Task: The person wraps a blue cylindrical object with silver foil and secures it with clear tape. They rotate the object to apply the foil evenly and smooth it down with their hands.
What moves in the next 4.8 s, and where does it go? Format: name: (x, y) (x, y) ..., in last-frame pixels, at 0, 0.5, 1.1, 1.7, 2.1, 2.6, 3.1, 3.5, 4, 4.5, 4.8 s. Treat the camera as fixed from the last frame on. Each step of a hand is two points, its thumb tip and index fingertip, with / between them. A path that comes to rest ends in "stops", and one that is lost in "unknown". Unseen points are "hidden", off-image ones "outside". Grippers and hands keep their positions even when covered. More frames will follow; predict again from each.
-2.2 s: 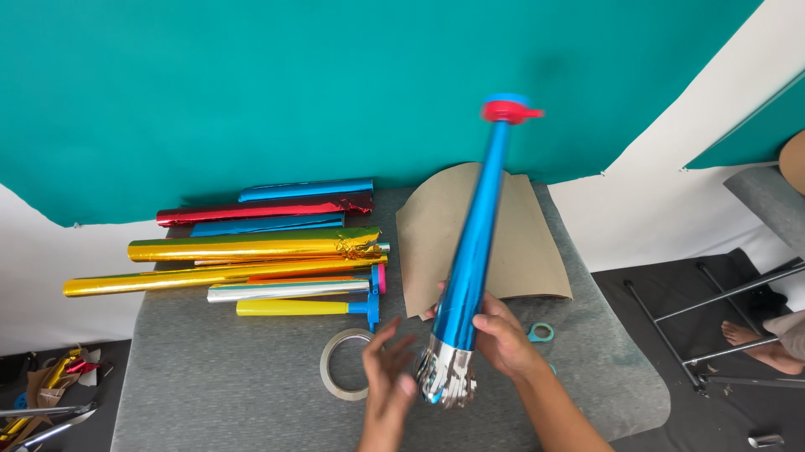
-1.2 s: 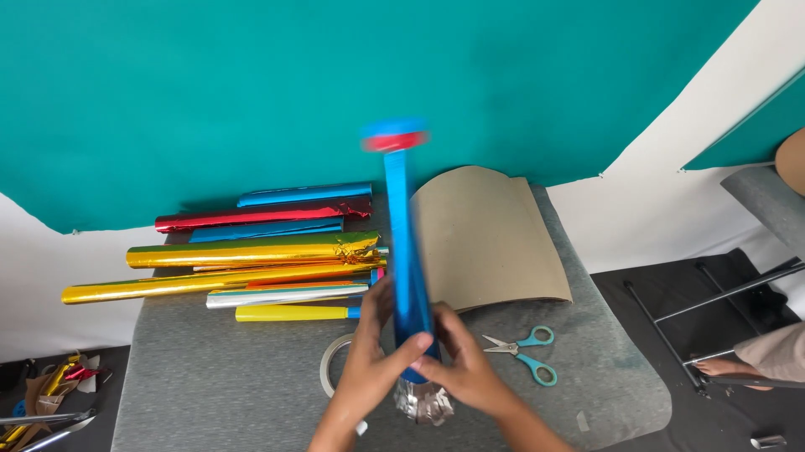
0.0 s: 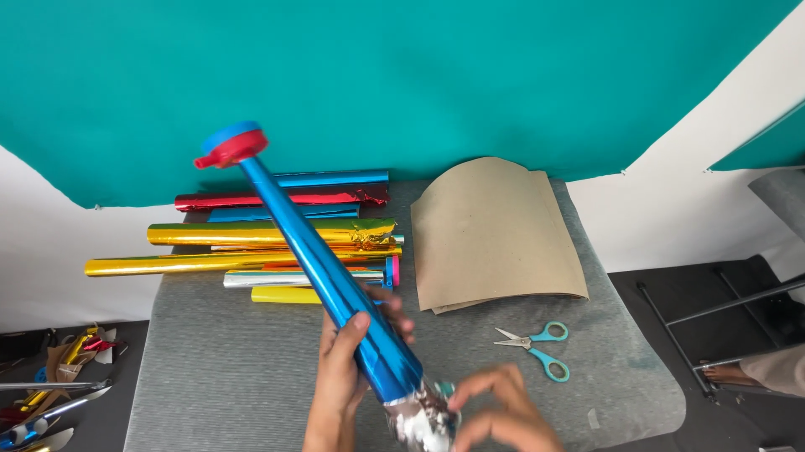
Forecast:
blue foil party horn with silver fringe: (328, 286) (363, 291) (390, 288) (400, 280) (401, 280) (397, 279) (390, 282) (406, 264) (435, 261) (386, 271) (368, 277)
left hand: (372, 315)/(369, 292) (394, 325)/(398, 298) (403, 311)/(389, 288) (412, 310)/(392, 291) (413, 312)/(391, 292) (410, 314)/(387, 295) (401, 323)/(386, 299) (428, 358)/(403, 290) (432, 354)/(420, 299) (409, 300)/(386, 277) (393, 298)/(362, 281)
right hand: (470, 447)/(459, 425) (432, 402)/(442, 320) (476, 347)/(461, 320) (439, 394)/(446, 393) (436, 389)/(452, 385) (432, 390)/(452, 383) (443, 377)/(432, 346) (442, 365)/(435, 330) (469, 339)/(445, 331) (454, 363)/(424, 336) (470, 339)/(420, 332)

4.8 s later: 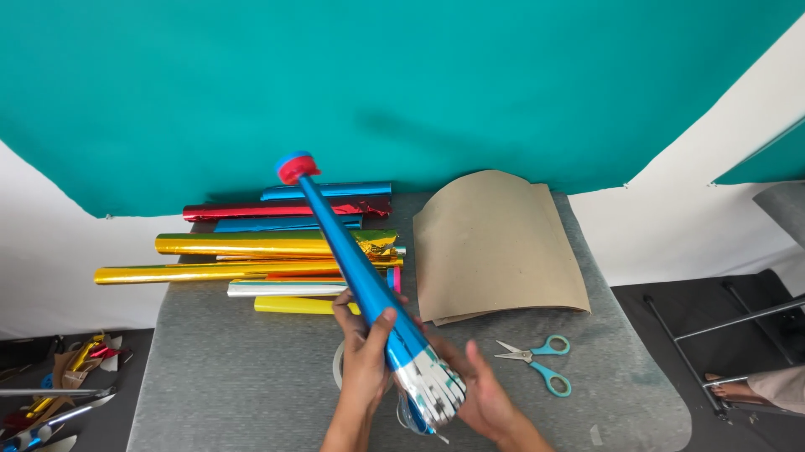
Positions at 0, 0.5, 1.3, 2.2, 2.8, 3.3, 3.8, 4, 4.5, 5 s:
blue foil party horn with silver fringe: (369, 289) (308, 281) (302, 283) (276, 285) (268, 291) (280, 289) (326, 271) (380, 280) (435, 285) (430, 292)
left hand: (392, 310)/(363, 292) (362, 301)/(316, 305) (351, 306)/(318, 312) (355, 298)/(303, 288) (354, 295)/(307, 292) (346, 299)/(303, 286) (381, 315)/(343, 270) (415, 342)/(393, 280) (458, 355)/(441, 297) (442, 331)/(416, 284)
right hand: (470, 351)/(420, 344) (424, 400)/(427, 395) (419, 390)/(425, 384) (425, 375)/(432, 371) (414, 363)/(418, 360) (450, 351)/(453, 344) (425, 392)/(439, 365) (413, 391)/(422, 331) (428, 384)/(439, 331) (444, 363)/(449, 320)

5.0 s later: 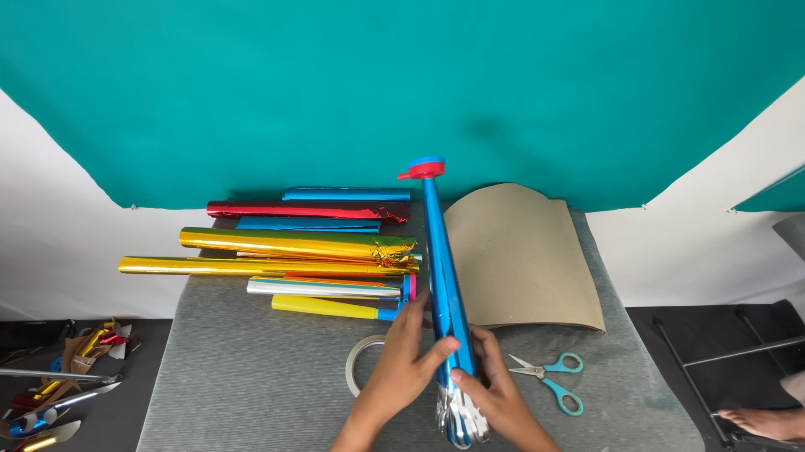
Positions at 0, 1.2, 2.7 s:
blue foil party horn with silver fringe: (447, 299) (466, 137) (444, 129)
left hand: (457, 339)/(431, 291) (379, 312)/(375, 295) (361, 316)/(359, 296)
right hand: (454, 371)/(460, 328) (430, 195)/(455, 164) (423, 264)/(420, 244)

